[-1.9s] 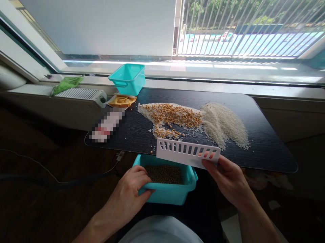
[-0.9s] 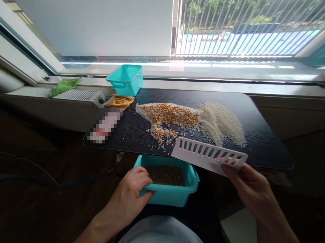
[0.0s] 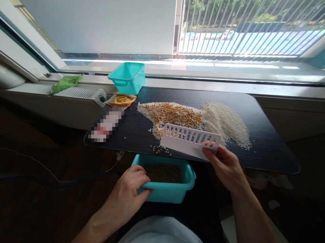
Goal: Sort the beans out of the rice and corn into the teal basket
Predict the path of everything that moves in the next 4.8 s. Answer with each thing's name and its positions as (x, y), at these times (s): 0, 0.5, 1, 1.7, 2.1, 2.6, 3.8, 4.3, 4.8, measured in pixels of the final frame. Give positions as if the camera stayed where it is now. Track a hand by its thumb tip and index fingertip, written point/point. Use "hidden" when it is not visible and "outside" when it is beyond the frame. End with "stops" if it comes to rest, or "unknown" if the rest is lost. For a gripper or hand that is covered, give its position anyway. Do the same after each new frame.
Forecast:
white slotted plastic divider: (190, 141) (183, 149) (213, 138) (198, 142) (204, 147) (205, 151) (200, 156) (207, 153) (208, 153)
teal basket with beans: (163, 178) (163, 178) (165, 180) (167, 181) stops
right hand: (203, 148)/(200, 143) (197, 155)/(194, 152) (223, 146)/(223, 142) (210, 150)/(206, 146) (215, 155)/(213, 152) (217, 160)/(215, 154) (214, 164)/(209, 159) (219, 162)/(217, 156) (221, 162)/(220, 156)

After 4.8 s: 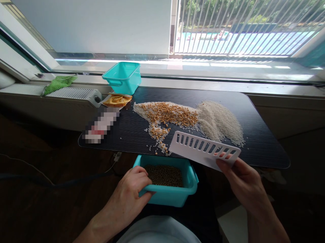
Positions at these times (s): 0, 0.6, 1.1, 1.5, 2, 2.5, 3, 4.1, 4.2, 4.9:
white slotted plastic divider: (204, 151) (209, 153) (201, 150) (201, 151) (191, 150) (201, 143) (199, 145) (189, 148) (188, 148) (167, 145)
right hand: (216, 159)/(215, 154) (221, 162)/(218, 156) (212, 159)/(210, 153) (215, 161)/(212, 155) (204, 158)/(201, 153) (211, 153)/(210, 148) (210, 154)/(208, 149) (200, 155)/(198, 150) (200, 155)/(197, 150) (183, 150)/(177, 151)

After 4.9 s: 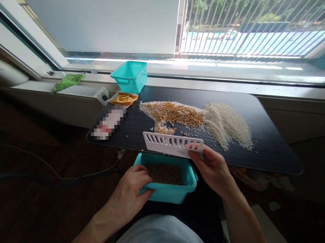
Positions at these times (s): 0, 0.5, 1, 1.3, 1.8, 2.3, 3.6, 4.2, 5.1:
white slotted plastic divider: (173, 145) (173, 144) (203, 151) (202, 152) (200, 152) (193, 157) (221, 141) (211, 145) (202, 142)
teal basket with beans: (165, 178) (158, 175) (169, 180) stops
right hand: (189, 151)/(183, 151) (189, 149)/(184, 148) (216, 159)/(212, 154) (214, 161)/(211, 155) (211, 162)/(207, 156) (202, 172)/(199, 166) (229, 149)/(229, 146) (222, 154)/(220, 149) (213, 151)/(210, 146)

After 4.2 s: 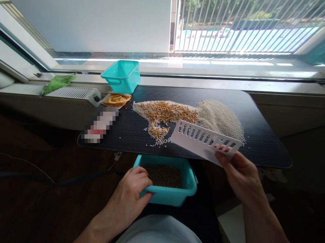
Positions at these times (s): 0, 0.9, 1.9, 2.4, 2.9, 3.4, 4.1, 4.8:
white slotted plastic divider: (205, 142) (195, 140) (178, 152) (214, 134) (206, 140) (193, 153) (193, 143) (192, 140)
right hand: (215, 151)/(214, 146) (206, 149)/(203, 144) (193, 157)/(188, 156) (222, 140)/(223, 138) (217, 147)/(216, 144) (208, 160)/(202, 155) (203, 154)/(202, 148) (204, 150)/(201, 145)

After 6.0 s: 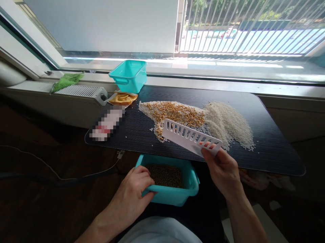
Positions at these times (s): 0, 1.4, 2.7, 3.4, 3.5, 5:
white slotted plastic divider: (191, 138) (190, 142) (167, 165) (202, 133) (199, 133) (206, 139)
teal basket with beans: (167, 180) (167, 180) (160, 177) (167, 180) stops
right hand: (203, 149)/(199, 143) (201, 152)/(198, 146) (185, 179)/(176, 169) (210, 147)/(208, 142) (208, 146)/(205, 141) (216, 150)/(213, 145)

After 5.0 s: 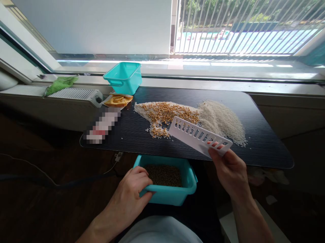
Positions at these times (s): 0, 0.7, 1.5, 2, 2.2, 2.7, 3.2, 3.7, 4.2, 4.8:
white slotted plastic divider: (200, 137) (198, 136) (195, 138) (179, 143) (173, 150) (189, 137) (191, 134) (192, 135) (199, 142) (199, 147)
teal basket with beans: (165, 180) (164, 180) (163, 179) (161, 178) (158, 177) (158, 177) (160, 178) (160, 178) stops
left hand: (147, 186)/(152, 192) (147, 185)/(151, 191) (145, 186)/(150, 191) (143, 185)/(149, 189) (141, 184)/(146, 190) (141, 184)/(146, 189) (142, 185)/(148, 189) stops
right hand: (209, 147)/(207, 143) (208, 147)/(206, 142) (205, 148)/(203, 143) (191, 152)/(186, 147) (188, 156)/(182, 154) (199, 147)/(196, 142) (201, 142)/(200, 138) (202, 144)/(200, 139) (210, 152)/(207, 147) (211, 157)/(207, 152)

